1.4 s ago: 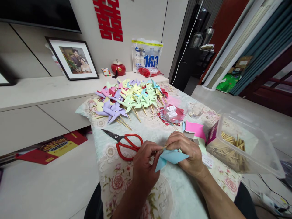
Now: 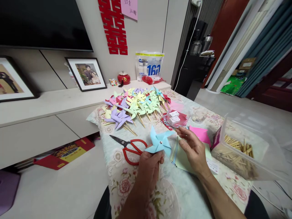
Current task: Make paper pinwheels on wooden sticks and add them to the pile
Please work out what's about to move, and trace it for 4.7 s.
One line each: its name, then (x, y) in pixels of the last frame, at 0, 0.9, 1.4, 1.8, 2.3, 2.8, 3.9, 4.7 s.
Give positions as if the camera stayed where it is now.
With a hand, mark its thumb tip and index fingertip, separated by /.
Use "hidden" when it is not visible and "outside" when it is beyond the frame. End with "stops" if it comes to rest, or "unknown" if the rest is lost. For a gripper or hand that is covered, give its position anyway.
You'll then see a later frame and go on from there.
light blue paper pinwheel on a wooden stick: (160, 144) (161, 143) (165, 147) (165, 149) (164, 144) (145, 136) (139, 110) (139, 110)
left hand: (165, 151)/(161, 151) (165, 151)/(160, 149) (169, 156)/(165, 155) (168, 156)/(166, 154) (167, 153)/(163, 150) (152, 144)/(150, 144) (162, 166)/(169, 160) (162, 164)/(169, 160)
right hand: (179, 139)/(179, 127) (172, 144)/(170, 137) (172, 143)/(167, 139) (169, 146)/(168, 143) (171, 144)/(172, 135) (155, 161)/(157, 165) (148, 125)/(148, 128) (153, 131)/(150, 132)

